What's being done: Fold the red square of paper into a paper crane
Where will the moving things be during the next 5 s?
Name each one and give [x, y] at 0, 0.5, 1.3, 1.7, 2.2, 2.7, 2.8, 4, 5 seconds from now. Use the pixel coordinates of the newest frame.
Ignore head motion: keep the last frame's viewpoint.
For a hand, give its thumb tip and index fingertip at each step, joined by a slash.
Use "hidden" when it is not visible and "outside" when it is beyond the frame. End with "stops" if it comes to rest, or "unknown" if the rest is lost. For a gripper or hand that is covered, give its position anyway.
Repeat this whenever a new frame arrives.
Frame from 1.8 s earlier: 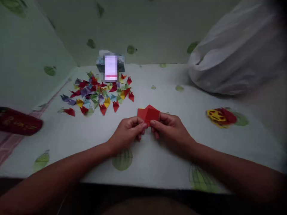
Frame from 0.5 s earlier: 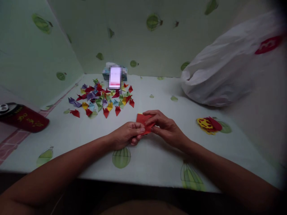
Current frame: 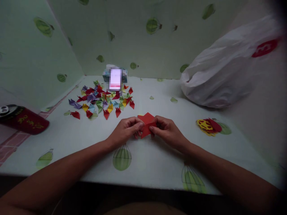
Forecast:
partly folded red origami paper: [146, 128] [145, 131] [144, 131] [143, 129] [144, 131] [145, 134] stops
left hand: [145, 124]/[144, 128] [145, 129]/[141, 129] [145, 126]/[143, 131] [143, 123]/[140, 128] [145, 127]/[142, 131] [147, 128]/[145, 134] [147, 128]/[145, 135] [147, 130]/[146, 131] [146, 128]/[144, 135]
right hand: [149, 128]/[152, 130] [149, 129]/[149, 129] [151, 129]/[147, 132] [150, 126]/[149, 126] [145, 126]/[152, 136] [147, 128]/[157, 140] stops

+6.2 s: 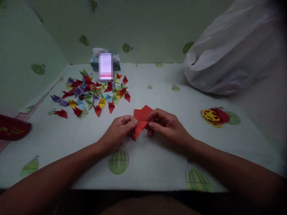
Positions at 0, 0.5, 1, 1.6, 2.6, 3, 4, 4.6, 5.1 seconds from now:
partly folded red origami paper: [141, 128] [139, 132] [139, 131] [141, 132] [140, 135] [140, 133] [143, 124] [143, 125] [143, 129]
left hand: [140, 121]/[137, 128] [144, 125]/[142, 130] [143, 124]/[141, 131] [144, 125]/[141, 133] [143, 127]/[140, 133] [142, 124]/[139, 131] [144, 121]/[138, 124] [143, 121]/[138, 124] [143, 127]/[141, 127]
right hand: [147, 125]/[149, 122] [145, 128]/[148, 128] [146, 122]/[149, 130] [143, 127]/[154, 135] [140, 129]/[147, 137] [142, 127]/[148, 139] [143, 129]/[147, 134] [144, 128]/[145, 135] [140, 133]/[147, 139]

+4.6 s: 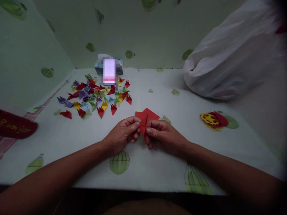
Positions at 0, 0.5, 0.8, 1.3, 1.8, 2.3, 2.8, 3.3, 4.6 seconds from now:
partly folded red origami paper: [144, 126] [144, 130] [145, 131] [144, 131] [146, 131] [146, 132] [147, 130] [146, 131] [146, 129]
left hand: [144, 122]/[140, 125] [144, 128]/[142, 128] [146, 128]/[144, 128] [145, 126]/[144, 129] [146, 130]/[143, 130] [146, 129]/[144, 130] [148, 135]/[145, 129] [147, 135]/[145, 128] [142, 132]/[141, 133]
right hand: [144, 129]/[146, 136] [141, 134]/[147, 140] [142, 131]/[147, 139] [143, 130]/[149, 138] [143, 129]/[148, 139] [144, 128]/[149, 138] [145, 127]/[150, 136] [144, 127]/[149, 136] [148, 130]/[154, 136]

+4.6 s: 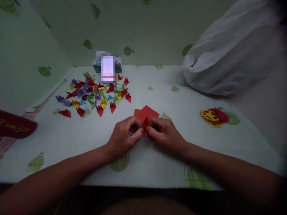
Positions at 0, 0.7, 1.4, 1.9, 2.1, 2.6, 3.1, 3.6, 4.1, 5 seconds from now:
left hand: [142, 129]/[141, 130] [141, 130]/[141, 138] [140, 128]/[144, 130] [140, 131]/[141, 139] [140, 131]/[143, 136] [146, 124]/[144, 127] [146, 125]/[142, 130] [145, 126]/[143, 128] [145, 126]/[143, 129] [143, 124]/[141, 126]
right hand: [148, 128]/[154, 134] [152, 129]/[155, 131] [154, 129]/[150, 136] [153, 129]/[152, 137] [153, 129]/[150, 133] [151, 126]/[148, 131] [151, 126]/[148, 128] [152, 127]/[148, 128] [153, 126]/[149, 128] [147, 124]/[148, 122]

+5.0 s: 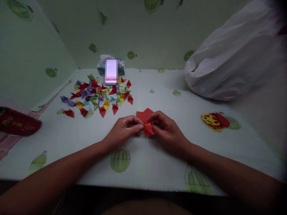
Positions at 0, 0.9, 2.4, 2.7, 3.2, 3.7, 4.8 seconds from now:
partly folded red origami paper: [148, 129] [145, 121] [142, 129] [142, 130] [142, 131] [142, 131] [144, 134]
left hand: [145, 126]/[142, 127] [147, 129]/[142, 122] [143, 123]/[143, 127] [143, 125]/[144, 127] [142, 127]/[143, 132] [141, 125]/[142, 129] [144, 130]/[143, 135]
right hand: [148, 126]/[150, 124] [148, 126]/[150, 127] [148, 128]/[149, 133] [147, 128]/[149, 133] [147, 128]/[148, 135] [146, 128]/[148, 135] [145, 133]/[151, 138]

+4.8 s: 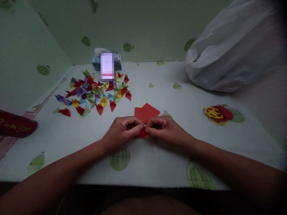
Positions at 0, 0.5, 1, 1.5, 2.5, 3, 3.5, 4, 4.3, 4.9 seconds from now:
partly folded red origami paper: [143, 131] [140, 125] [142, 128] [142, 129] [142, 129] [143, 123] [144, 123] [144, 126] [145, 125] [144, 123]
left hand: [143, 127]/[142, 132] [141, 122]/[140, 125] [144, 124]/[143, 127] [144, 123]/[144, 128] [144, 124]/[143, 126] [147, 127]/[142, 129] [144, 123]/[141, 129] [149, 129]/[143, 135] [148, 128]/[140, 133] [146, 125]/[140, 131]
right hand: [144, 130]/[150, 134] [142, 131]/[146, 128] [143, 127]/[146, 133] [144, 127]/[147, 133] [143, 128]/[148, 135] [146, 124]/[153, 133] [147, 123]/[155, 131] [145, 123]/[152, 132] [147, 121]/[156, 133] [146, 123]/[153, 131]

